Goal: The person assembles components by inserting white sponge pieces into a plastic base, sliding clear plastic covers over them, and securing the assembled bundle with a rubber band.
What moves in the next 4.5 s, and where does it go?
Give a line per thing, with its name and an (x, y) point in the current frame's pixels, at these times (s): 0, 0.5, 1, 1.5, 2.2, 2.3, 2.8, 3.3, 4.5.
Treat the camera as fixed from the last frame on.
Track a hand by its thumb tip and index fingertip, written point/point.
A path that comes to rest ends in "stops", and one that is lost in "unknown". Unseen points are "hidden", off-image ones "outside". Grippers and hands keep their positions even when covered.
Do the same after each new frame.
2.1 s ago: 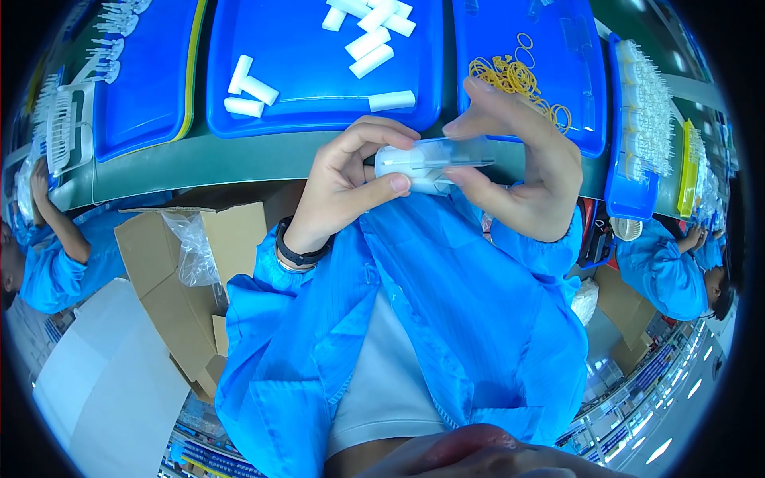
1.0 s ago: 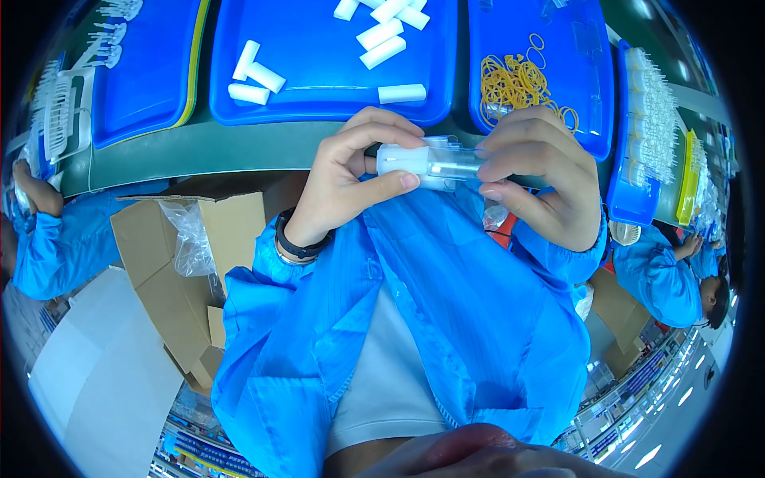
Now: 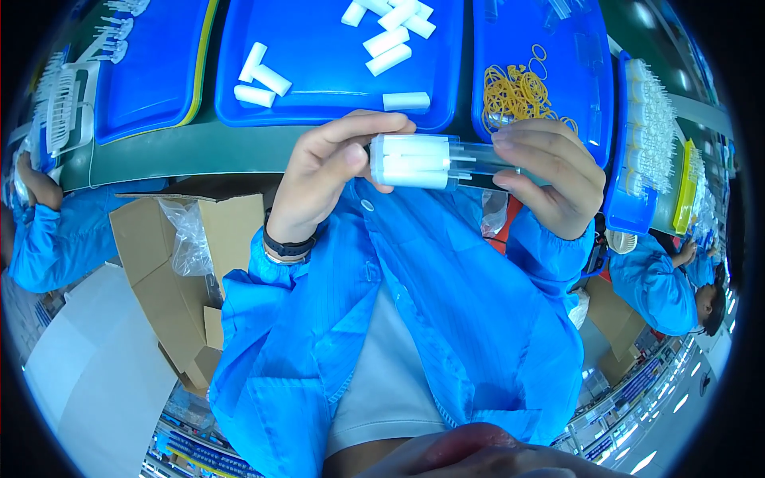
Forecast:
white sponge bundle on pronged base: (412, 161) (415, 182) (367, 88) outside hidden hidden outside outside outside
clear plastic cover: (476, 160) (419, 164) hidden hidden hidden hidden hidden hidden hidden
yellow rubber band: hidden hidden hidden hidden hidden hidden (591, 3) outside outside
left hand: (378, 162)/(401, 123) (347, 150)/(397, 141) (345, 106)/(355, 60) outside unknown
right hand: (488, 183)/(497, 148) (446, 184)/(447, 152) (552, 79)/(557, 65) (540, 72)/(544, 67) (540, 58)/(549, 59) (541, 57)/(548, 59) (586, 18)/(601, 11) outside unknown

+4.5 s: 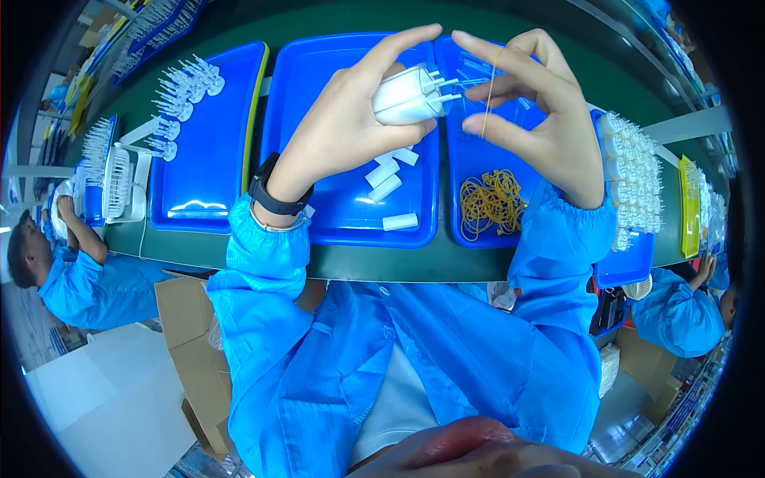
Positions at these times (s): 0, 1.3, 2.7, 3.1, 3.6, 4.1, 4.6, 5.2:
white sponge bundle on pronged base: (409, 97) (368, 51) (420, 121) (423, 129) (638, 221) (629, 238) (622, 239) (622, 239)
yellow rubber band: (489, 96) (454, 45) (391, 120) (404, 116) hidden hidden hidden hidden
pronged plastic base: hidden hidden hidden hidden hidden hidden (215, 83) (273, 140)
left hand: (424, 128)/(435, 30) (369, 39)/(396, 7) (458, 157)/(454, 32) (473, 171)/(433, 12) (356, 83)/outside (312, 232)/(345, 169) (232, 86)/(210, 86) (282, 163)/(273, 120)
right hand: (473, 117)/(464, 43) (546, 59)/(518, 38) (438, 153)/(440, 82) (428, 182)/(428, 93) (629, 235)/(663, 221) (622, 254)/(647, 240) (649, 254)/(675, 246) (421, 227)/(415, 209)

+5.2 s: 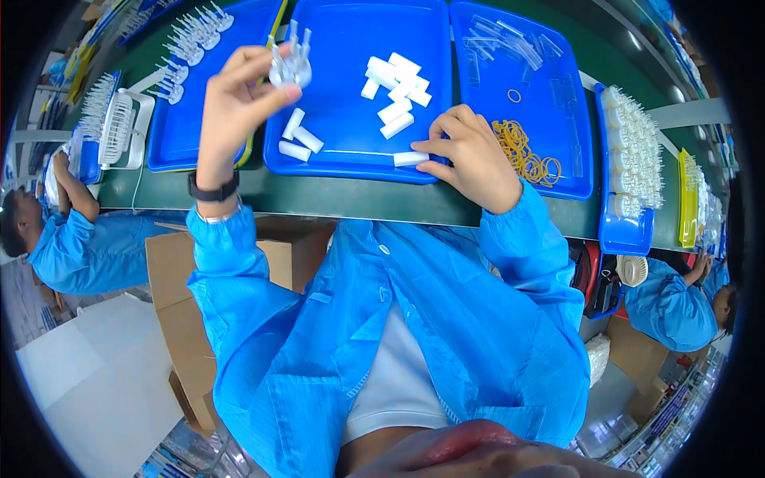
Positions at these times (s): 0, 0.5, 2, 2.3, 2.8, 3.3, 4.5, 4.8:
pronged plastic base: (289, 68) (341, 161) (370, 190) (371, 194) (375, 199) (387, 205) (368, 186) (370, 188)
white sponge piece: (410, 158) (433, 147) (446, 153) (447, 155) (442, 172) (410, 188) (390, 162) (390, 164)
white sponge piece: (397, 124) (397, 124) (397, 124) (397, 124) (397, 124) (397, 124) (441, 148) (428, 156)
left hand: (296, 90)/(290, 51) (336, 175)/(338, 137) (376, 212)/(360, 178) (376, 221)/(363, 185) (378, 228)/(369, 190) (397, 229)/(385, 185) (368, 196)/(364, 165) (372, 199)/(366, 167)
right hand: (430, 167)/(425, 149) (446, 158)/(443, 146) (467, 173)/(453, 153) (468, 180)/(455, 158) (465, 192)/(451, 171) (428, 200)/(424, 172) (466, 160)/(454, 143) (464, 172)/(439, 154)

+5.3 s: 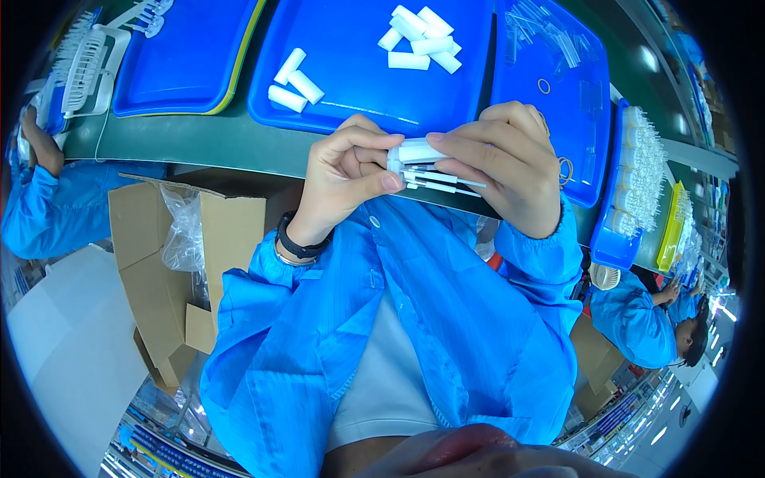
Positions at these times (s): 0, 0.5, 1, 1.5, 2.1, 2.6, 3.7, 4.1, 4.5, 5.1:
pronged plastic base: (397, 165) (378, 165) (367, 149) (373, 149) (382, 161) (380, 164) (371, 144) (377, 151) (377, 153) (390, 167)
white sponge piece: (422, 151) (416, 166) (405, 150) (410, 150) hidden hidden hidden hidden hidden hidden
white sponge piece: (409, 61) (408, 60) (455, 107) (469, 144) (415, 155) hidden hidden hidden hidden hidden
white sponge piece: (432, 45) (432, 45) (432, 45) (432, 45) (432, 45) (429, 54) (472, 161) (439, 161) (456, 166) (416, 171)
left hand: (399, 186)/(398, 139) (373, 178)/(385, 133) (353, 158)/(373, 116) (364, 158)/(373, 121) (384, 179)/(390, 127) (376, 179)/(391, 129) (365, 153)/(373, 113) (376, 163)/(384, 122) (374, 163)/(379, 122) (390, 179)/(400, 138)
right hand: (446, 170)/(441, 142) (428, 77)/(419, 53) (464, 116)/(469, 97) (490, 165)/(483, 135) (444, 174)/(430, 141) (447, 60)/(433, 42) (490, 178)/(493, 163) (468, 183)/(463, 159) (482, 185)/(478, 163) (447, 196)/(438, 172)

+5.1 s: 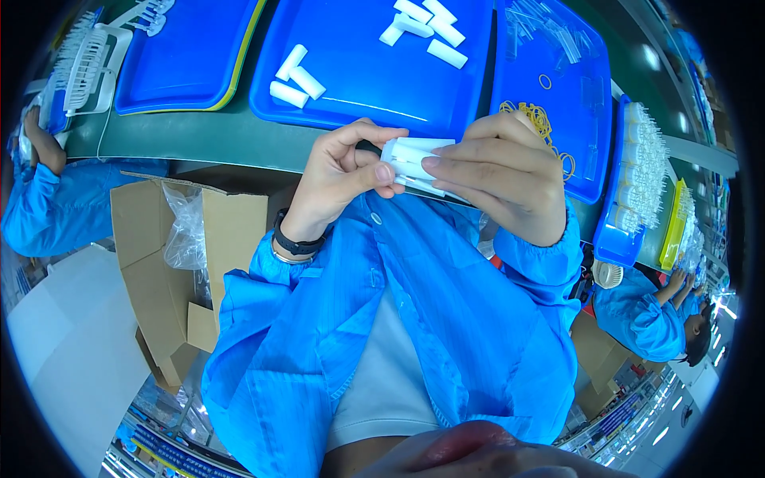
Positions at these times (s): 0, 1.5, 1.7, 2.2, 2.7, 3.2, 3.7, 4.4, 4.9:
pronged plastic base: (391, 161) (356, 129) (354, 130) (370, 142) (365, 137) (362, 135) (382, 150) (371, 139) (386, 156)
white sponge piece: (416, 163) (391, 152) (390, 151) (403, 167) (400, 161) (398, 158) (412, 177) hidden hidden
white sponge piece: (447, 54) (480, 147) (481, 150) (449, 157) (452, 154) (453, 150) (420, 156) hidden hidden
left hand: (391, 173)/(401, 132) (346, 138)/(354, 101) (345, 136)/(354, 101) (367, 155)/(370, 115) (363, 150)/(363, 111) (362, 151)/(360, 110) (382, 165)/(380, 121) (374, 158)/(381, 113) (404, 173)/(392, 142)
right hand: (448, 190)/(438, 164) (491, 166)/(496, 131) (489, 175)/(496, 136) (466, 182)/(466, 146) (469, 182)/(468, 156) (467, 180)/(465, 142) (442, 187)/(434, 148) (539, 102)/(540, 83) (520, 53)/(523, 45)

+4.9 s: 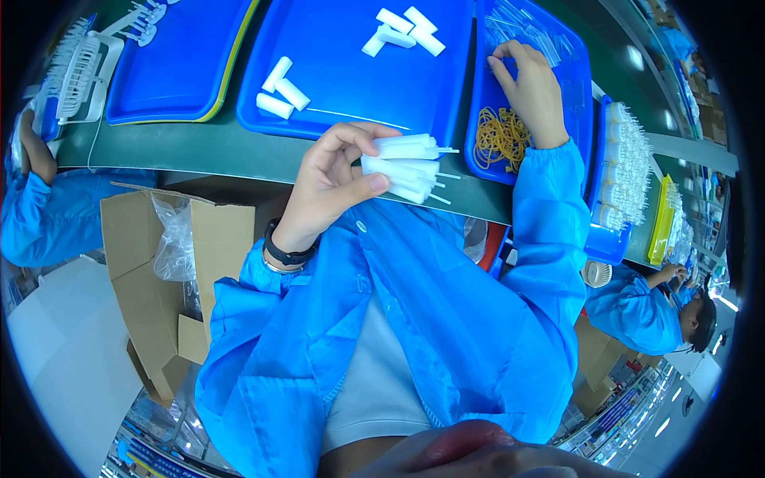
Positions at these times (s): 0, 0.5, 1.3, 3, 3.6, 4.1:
clear plastic cover: hidden hidden (438, 166) (433, 175) (402, 165) (396, 169)
left hand: (385, 181)/(373, 150) (384, 183)/(379, 153) (399, 189)/(399, 148) (398, 183)/(401, 158) (337, 153)/(384, 135) (359, 164)/(384, 149)
right hand: (500, 59)/(502, 51) (503, 69)/(500, 47) (436, 189)/(455, 140) (453, 199)/(448, 174) (437, 186)/(441, 158) (504, 130)/(500, 98)

